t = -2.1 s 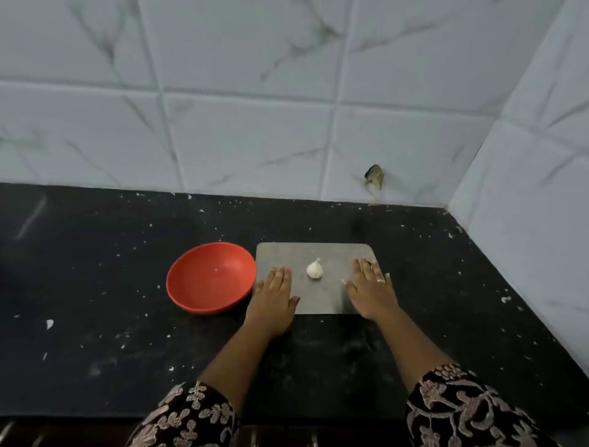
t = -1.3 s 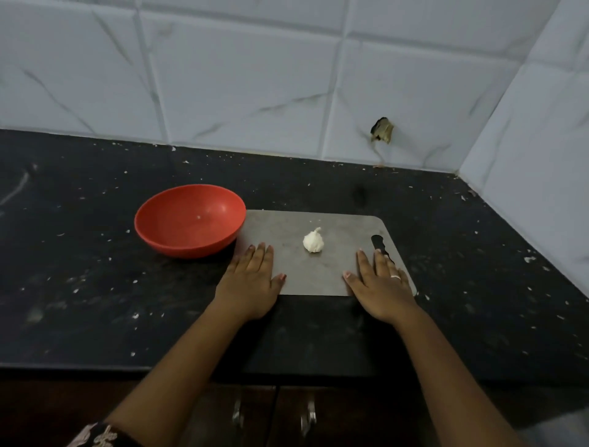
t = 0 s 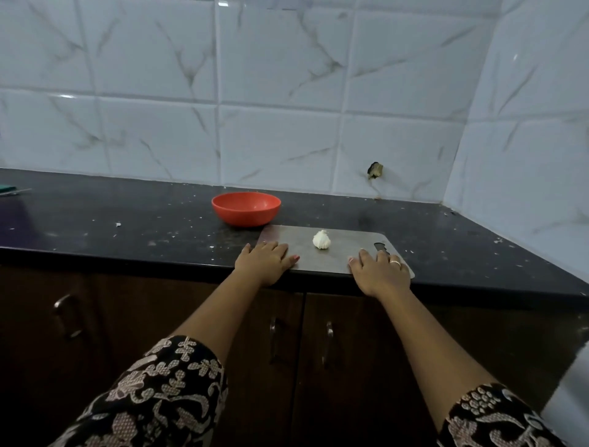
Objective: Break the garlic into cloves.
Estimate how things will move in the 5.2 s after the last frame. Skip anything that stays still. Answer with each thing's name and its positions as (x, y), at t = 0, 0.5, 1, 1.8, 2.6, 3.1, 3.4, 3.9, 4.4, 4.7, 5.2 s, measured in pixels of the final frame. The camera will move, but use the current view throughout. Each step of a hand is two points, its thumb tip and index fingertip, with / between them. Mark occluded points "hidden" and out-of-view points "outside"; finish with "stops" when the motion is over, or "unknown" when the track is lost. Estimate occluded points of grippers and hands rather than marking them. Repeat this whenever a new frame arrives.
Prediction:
red plastic bowl: (246, 208) (246, 208) (249, 207) (242, 220) stops
garlic bulb: (321, 241) (321, 246) (331, 272) (331, 272) (332, 273) (330, 268) (325, 269) (314, 242) (313, 241) (319, 245) (308, 236)
left hand: (292, 257)/(285, 244) (272, 222)/(259, 203) (258, 219)/(252, 217) (313, 242)/(312, 223) (318, 238)/(317, 222) (319, 231)/(316, 226) (319, 231)/(321, 225) (317, 240)/(313, 231) (316, 244)/(312, 232) (317, 247)/(317, 225) (325, 245)/(322, 243)
right hand: (352, 256)/(363, 250) (307, 239)/(323, 224) (317, 241)/(328, 220) (318, 235)/(327, 226) (324, 235)/(325, 224) (325, 235)/(323, 223) (318, 232)/(318, 221) (319, 242)/(317, 233) (315, 244)/(313, 234) (316, 234)/(314, 225) (323, 235)/(319, 217)

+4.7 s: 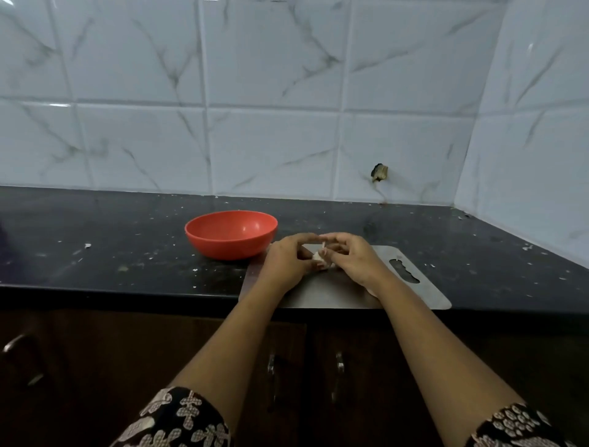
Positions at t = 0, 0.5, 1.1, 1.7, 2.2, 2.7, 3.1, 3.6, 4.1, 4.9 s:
garlic bulb: (321, 257) (326, 254) (328, 254) (326, 256) (316, 256) (311, 256) (311, 255) (312, 262) (350, 269) (357, 259)
papery garlic skin: hidden hidden hidden hidden hidden hidden hidden (349, 249) (431, 256) hidden
left hand: (321, 265)/(320, 238) (330, 263)/(327, 260) (327, 255)/(318, 261) (328, 262)/(321, 266) (322, 262)/(320, 264) (316, 261)/(313, 264) (315, 260)/(317, 252) (311, 260)/(321, 256) (352, 257)/(352, 258) (366, 264)/(362, 252)
right hand: (319, 250)/(316, 238) (327, 250)/(321, 230) (335, 252)/(333, 248) (326, 261)/(323, 252) (322, 256)/(322, 264) (317, 253)/(315, 263) (322, 257)/(320, 262) (358, 252)/(357, 257) (446, 259)/(437, 262) (361, 263)/(359, 260)

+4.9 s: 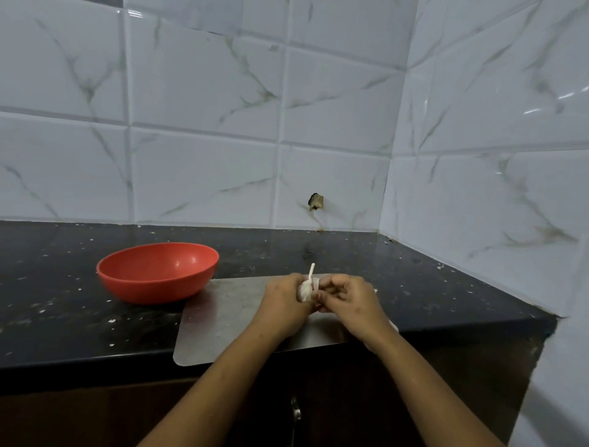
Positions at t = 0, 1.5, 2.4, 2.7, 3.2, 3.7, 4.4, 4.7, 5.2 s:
garlic bulb: (307, 290) (283, 283) (284, 278) (284, 273) (278, 274) (281, 277) (272, 283) (269, 284) (265, 282)
strip of garlic skin and stalk: hidden hidden hidden (302, 258) (358, 285) (352, 285) stops
left hand: (317, 295)/(311, 282) (290, 286)/(283, 279) (286, 276)/(289, 279) (281, 271)/(290, 276) (281, 291)/(283, 270) (286, 285)/(283, 271) (283, 287)/(279, 280) (277, 288)/(273, 288) (272, 295)/(266, 275)
right hand: (312, 294)/(310, 292) (289, 282)/(280, 277) (295, 272)/(290, 283) (307, 258)/(297, 268) (369, 285)/(357, 283) (282, 276)/(278, 269) (276, 276)/(279, 285) (273, 274)/(276, 291) (283, 268)/(285, 286)

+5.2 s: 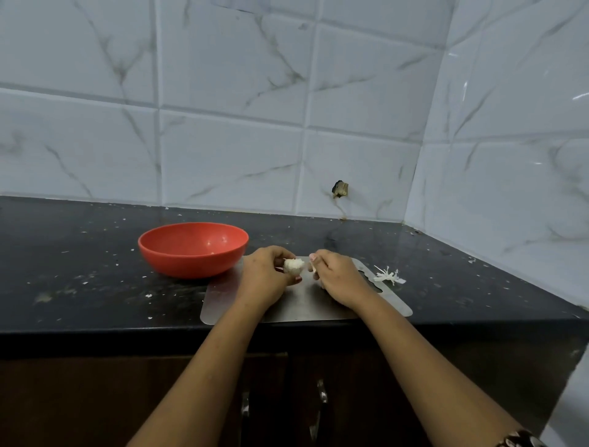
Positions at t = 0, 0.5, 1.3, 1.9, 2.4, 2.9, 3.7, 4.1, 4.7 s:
garlic bulb: (294, 266) (293, 267) (292, 256) (290, 254) (283, 257) (289, 261) (292, 251) (291, 252) (286, 251)
garlic clove: hidden hidden hidden hidden (313, 260) (324, 274) hidden hidden hidden
left hand: (300, 280)/(294, 260) (298, 276)/(294, 261) (295, 252)/(302, 259) (291, 254)/(300, 258) (284, 258)/(288, 249) (289, 265)/(294, 252) (300, 250)/(307, 253) (287, 249)/(299, 259) (284, 248)/(292, 263)
right hand: (312, 253)/(312, 272) (298, 254)/(291, 253) (292, 257)/(283, 251) (298, 248)/(285, 249) (314, 249)/(310, 254) (325, 254)/(316, 261) (298, 245)/(286, 244) (300, 243)/(286, 248) (298, 245)/(283, 250)

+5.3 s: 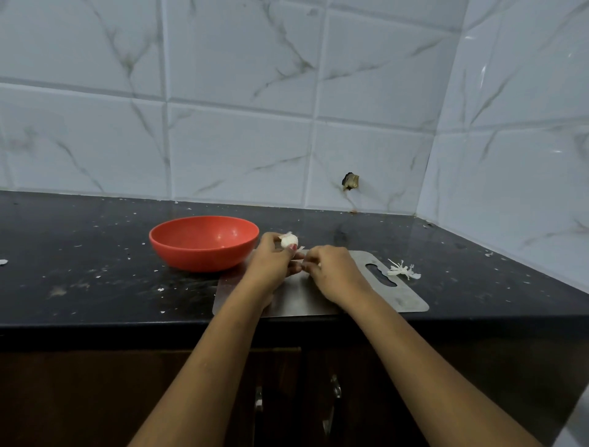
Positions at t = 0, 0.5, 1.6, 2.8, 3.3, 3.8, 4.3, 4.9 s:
garlic bulb: (289, 241) (303, 242) (300, 236) (316, 247) (305, 243) (305, 245) (308, 242) (284, 247)
garlic clove: (305, 262) (317, 285) stops
left hand: (293, 243)/(293, 238) (303, 254)/(309, 243) (303, 235)/(306, 225) (307, 250)/(314, 236) (308, 246)/(306, 239) (305, 247)/(305, 241) (302, 243)/(304, 238) (284, 256)/(291, 246)
right hand: (306, 261)/(302, 263) (301, 236)/(299, 235) (308, 237)/(293, 231) (313, 249)/(311, 247) (304, 243)/(300, 242) (303, 242)/(301, 243) (313, 245)/(304, 238) (316, 248)/(303, 247)

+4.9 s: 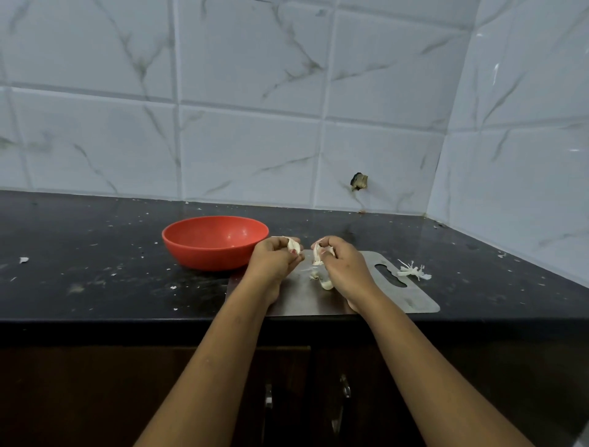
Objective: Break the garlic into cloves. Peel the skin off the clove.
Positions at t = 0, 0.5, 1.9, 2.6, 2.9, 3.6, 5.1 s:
garlic bulb: (294, 247) (300, 246) (297, 251) (275, 269) (293, 259) (298, 261) (308, 263)
garlic clove: (319, 253) hidden (317, 272) stops
left hand: (293, 256)/(300, 245) (300, 249)/(302, 244) (293, 249)/(296, 244) (270, 273)/(282, 257) (289, 257)/(293, 259) (296, 260)/(298, 266) (309, 263)/(308, 262)
right hand: (325, 248)/(313, 247) (307, 244)/(298, 244) (333, 257)/(318, 251) (297, 263)/(286, 261) (298, 258)/(298, 255) (305, 263)/(300, 261) (421, 253)/(408, 250)

